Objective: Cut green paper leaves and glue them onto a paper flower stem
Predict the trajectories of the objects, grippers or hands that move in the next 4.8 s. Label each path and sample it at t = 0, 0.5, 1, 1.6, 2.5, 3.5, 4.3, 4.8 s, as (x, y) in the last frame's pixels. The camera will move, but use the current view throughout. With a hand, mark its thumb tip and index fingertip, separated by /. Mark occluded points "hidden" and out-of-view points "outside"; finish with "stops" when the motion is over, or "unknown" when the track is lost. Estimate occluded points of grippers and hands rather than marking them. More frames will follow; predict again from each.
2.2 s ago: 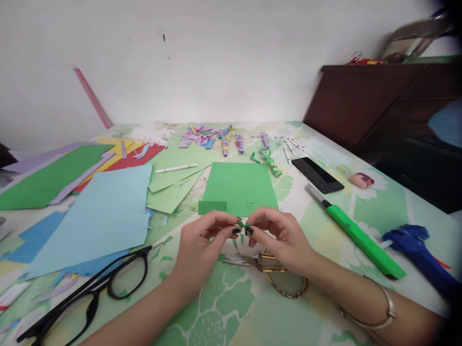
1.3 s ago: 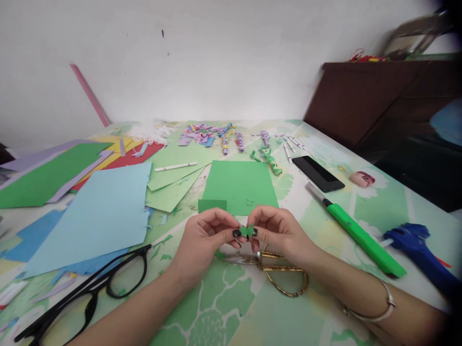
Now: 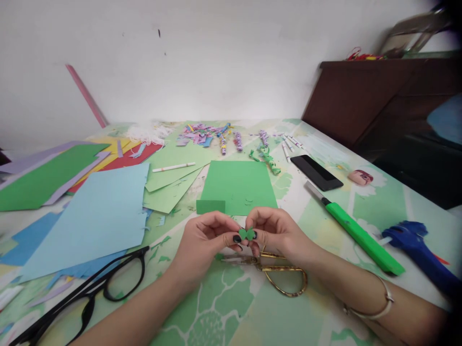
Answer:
small green paper leaf cutout: (246, 235) (248, 237) (247, 236) (248, 239) (244, 233) (240, 226) (245, 231) (246, 230)
left hand: (243, 234)/(238, 231) (245, 240)/(242, 236) (246, 237)/(242, 235) (245, 237)/(241, 238) (243, 231)/(243, 233) (237, 224)/(237, 227) (235, 234)/(244, 236) (237, 234)/(244, 237)
right hand: (248, 235)/(250, 232) (249, 237)/(250, 236) (247, 237)/(250, 235) (248, 239)/(249, 236) (246, 235)/(249, 232) (251, 221)/(256, 221) (249, 234)/(248, 236) (256, 223)/(253, 229)

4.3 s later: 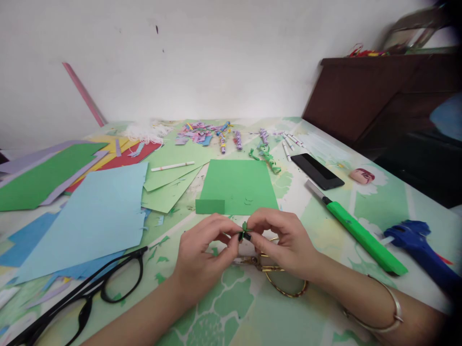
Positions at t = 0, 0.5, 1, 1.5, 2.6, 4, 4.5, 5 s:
green paper flower stem with leaves and string: (266, 156) (266, 156) (266, 156) (266, 156) (282, 146) (165, 291) (172, 285) (187, 280)
left hand: (235, 234)/(244, 236) (237, 234)/(244, 237) (240, 233)/(241, 236) (239, 201)/(241, 197) (276, 164)/(265, 176) (121, 311)/(118, 318) (169, 262)/(172, 248) (235, 234)/(244, 232)
right hand: (249, 234)/(248, 236) (256, 224)/(253, 229) (334, 154)/(323, 177) (329, 186)/(329, 185) (334, 165)/(334, 152) (278, 290)/(263, 291) (277, 217)/(267, 217) (251, 205)/(252, 201)

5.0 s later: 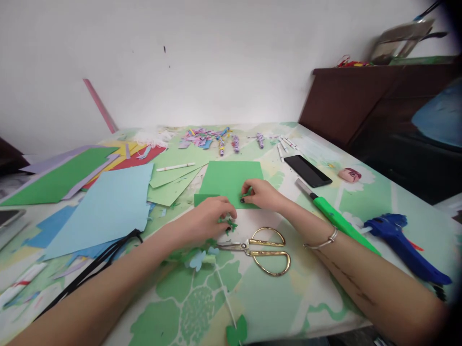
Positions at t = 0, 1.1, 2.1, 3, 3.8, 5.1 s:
small green paper leaf cutout: (232, 227) (229, 201) (230, 207) (230, 196) (230, 210) (229, 207)
blue hot glue gun: (396, 239) (396, 239) (396, 239) (396, 239) (396, 239) (410, 177)
left hand: (227, 222)/(236, 222) (219, 201)/(226, 199) (224, 205)/(227, 200) (223, 197)/(220, 196) (224, 215)/(227, 220) (226, 209)/(228, 210)
right hand: (244, 199)/(244, 196) (241, 197)/(234, 202) (240, 204)/(236, 211) (233, 198)/(235, 196) (233, 206)/(235, 207) (356, 187)/(360, 196)

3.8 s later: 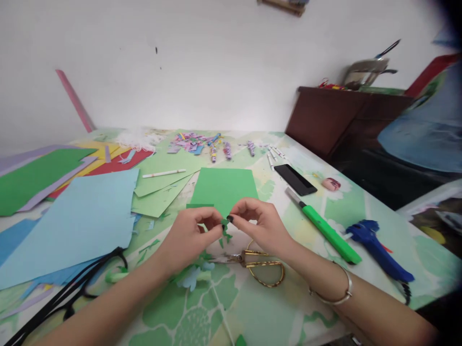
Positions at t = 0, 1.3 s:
blue hot glue gun: (373, 243) (388, 194)
left hand: (221, 227)/(224, 232) (221, 220)/(222, 221)
right hand: (230, 219)/(232, 219) (343, 200)/(347, 207)

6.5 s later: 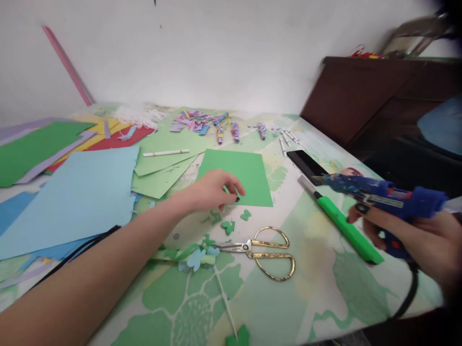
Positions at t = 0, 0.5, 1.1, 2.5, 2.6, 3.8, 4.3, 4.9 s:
green paper flower stem with leaves and string: (178, 256) (178, 256) (167, 257) (205, 214) (200, 214) (194, 208) (205, 197) (200, 182)
left hand: (236, 199)/(242, 197) (206, 194)/(205, 192) (224, 277)/(231, 271) (244, 211)/(242, 213) (243, 211)/(242, 213) (186, 213)/(191, 209) (205, 195)/(218, 191) (239, 207)/(238, 212)

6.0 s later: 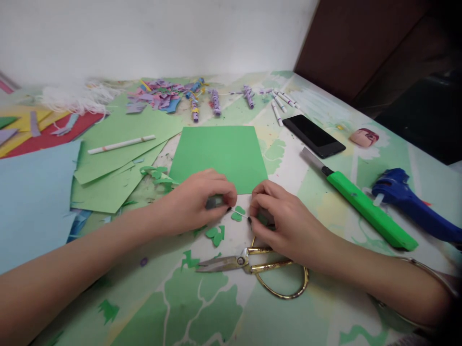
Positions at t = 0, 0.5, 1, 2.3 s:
left hand: (227, 204)/(232, 210) (230, 208)/(237, 217) (230, 210)/(235, 217) (223, 223)/(238, 219)

